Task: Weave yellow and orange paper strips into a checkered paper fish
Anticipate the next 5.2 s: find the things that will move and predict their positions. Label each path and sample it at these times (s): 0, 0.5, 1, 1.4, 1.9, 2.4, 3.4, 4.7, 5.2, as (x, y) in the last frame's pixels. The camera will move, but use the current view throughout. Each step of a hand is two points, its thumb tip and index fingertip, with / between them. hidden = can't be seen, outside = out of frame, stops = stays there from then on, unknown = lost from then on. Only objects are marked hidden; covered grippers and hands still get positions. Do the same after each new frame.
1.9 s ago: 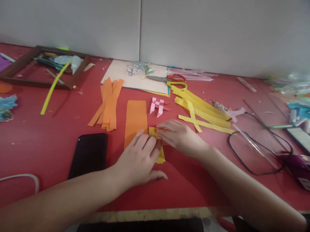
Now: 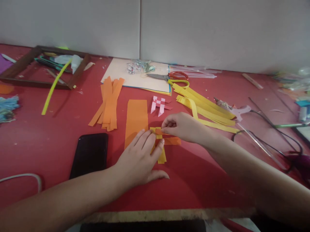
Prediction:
left hand: (168, 177)/(161, 141) (168, 176)/(163, 139) (169, 176)/(159, 139) (169, 177)/(159, 140) (169, 174)/(158, 138) (170, 174)/(158, 138) (156, 148)/(159, 139) (159, 152)/(159, 143) (159, 153)/(157, 136)
right hand: (162, 129)/(164, 132) (164, 126)/(163, 127) (163, 126)/(162, 125) (164, 125)/(161, 125) (163, 124)/(158, 127) (163, 123)/(159, 128) (170, 144)/(164, 146) stops

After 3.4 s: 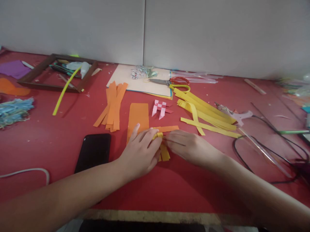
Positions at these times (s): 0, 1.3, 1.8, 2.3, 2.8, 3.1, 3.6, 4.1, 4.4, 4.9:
left hand: (157, 149)/(160, 141) (159, 153)/(160, 145) (160, 154)/(158, 138) (168, 171)/(161, 140) (163, 159)/(161, 145) (157, 147)/(156, 131) (156, 147)/(156, 132) (158, 147)/(160, 135) (156, 147)/(162, 141) (161, 163)/(169, 147)
right hand: (170, 146)/(164, 148) (172, 146)/(166, 147) (172, 147)/(166, 148) (173, 147)/(166, 147) (174, 142)/(171, 142) (171, 143)/(168, 142) (168, 142)/(162, 140) (170, 140)/(168, 140) (169, 139)/(169, 140) (170, 139)/(171, 141)

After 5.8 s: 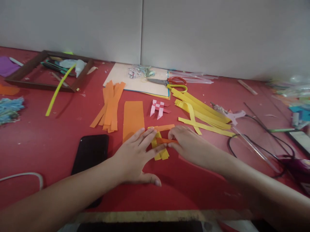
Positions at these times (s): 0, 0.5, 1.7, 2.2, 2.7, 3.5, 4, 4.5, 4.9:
left hand: (161, 187)/(167, 144) (161, 188)/(166, 144) (161, 188)/(166, 144) (161, 187)/(166, 144) (161, 187)/(166, 143) (170, 181)/(160, 146) (157, 150)/(158, 138) (156, 152)/(154, 136) (156, 153)/(153, 134)
right hand: (174, 141)/(174, 146) (171, 138)/(171, 140) (165, 135)/(165, 137) (165, 134)/(165, 134) (163, 140)/(157, 143) (167, 142)/(159, 143) (163, 144)/(160, 144) stops

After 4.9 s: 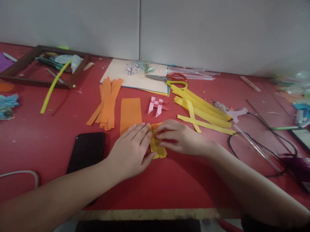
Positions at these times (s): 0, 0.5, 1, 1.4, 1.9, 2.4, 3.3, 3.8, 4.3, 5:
left hand: (153, 151)/(151, 132) (156, 149)/(154, 133) (152, 146)/(152, 130) (151, 146)/(150, 132) (155, 149)/(150, 133) (152, 144)/(153, 131) (158, 149)/(157, 136) (157, 150)/(157, 137) stops
right hand: (160, 143)/(157, 141) (161, 142)/(159, 141) (160, 142)/(157, 141) (160, 142)/(158, 141) (160, 142)/(158, 141) (160, 141)/(158, 140) (168, 120)/(166, 121) (159, 126)/(163, 124) (158, 125)/(161, 123) (158, 124)/(161, 127)

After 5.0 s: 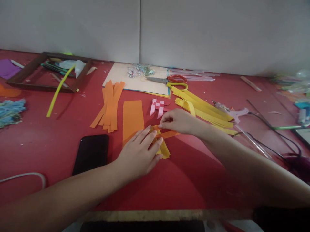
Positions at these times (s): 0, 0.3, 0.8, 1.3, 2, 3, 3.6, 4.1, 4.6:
woven yellow and orange paper strips: (160, 136) (160, 136) (160, 136) (160, 137) (160, 138) (161, 138) (161, 137) (160, 143) (160, 143)
long yellow paper strip: (218, 128) (218, 128) (218, 128) (218, 128) (218, 128) (218, 128) (192, 123) (196, 125) (200, 125)
left hand: (160, 153)/(161, 139) (159, 152)/(161, 139) (161, 154)/(157, 138) (153, 146)/(158, 134) (154, 147)/(158, 135) (154, 147)/(158, 135) (155, 146)/(159, 136) (156, 127)/(158, 123) (147, 114)/(149, 115)
right hand: (160, 126)/(163, 128) (162, 125)/(163, 127) (162, 124)/(166, 121) (167, 140)/(164, 143) (168, 144)/(169, 147) (168, 151)/(164, 147) (194, 123)/(191, 123) (194, 124)/(189, 123) (202, 118)/(195, 120)

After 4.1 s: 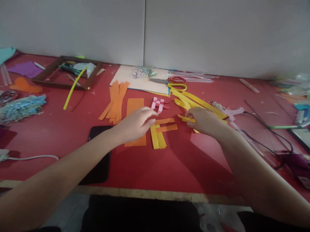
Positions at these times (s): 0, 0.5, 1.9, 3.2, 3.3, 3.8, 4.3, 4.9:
long yellow paper strip: (191, 120) (195, 120) (162, 117) (160, 127) (161, 127) (162, 121) (163, 118) (165, 117)
left hand: (155, 119)/(157, 117) (148, 108)/(150, 109) (151, 110)/(148, 111) (157, 122)/(157, 130) (158, 128)/(157, 129) (157, 120)/(155, 120) (156, 116)/(153, 115) (155, 114)/(152, 113)
right hand: (191, 121)/(187, 119) (198, 114)/(192, 116) (186, 122)/(181, 127) (167, 129)/(170, 137) (167, 129)/(170, 136) (170, 124)/(170, 125) (174, 119)/(177, 119) (178, 117)/(181, 117)

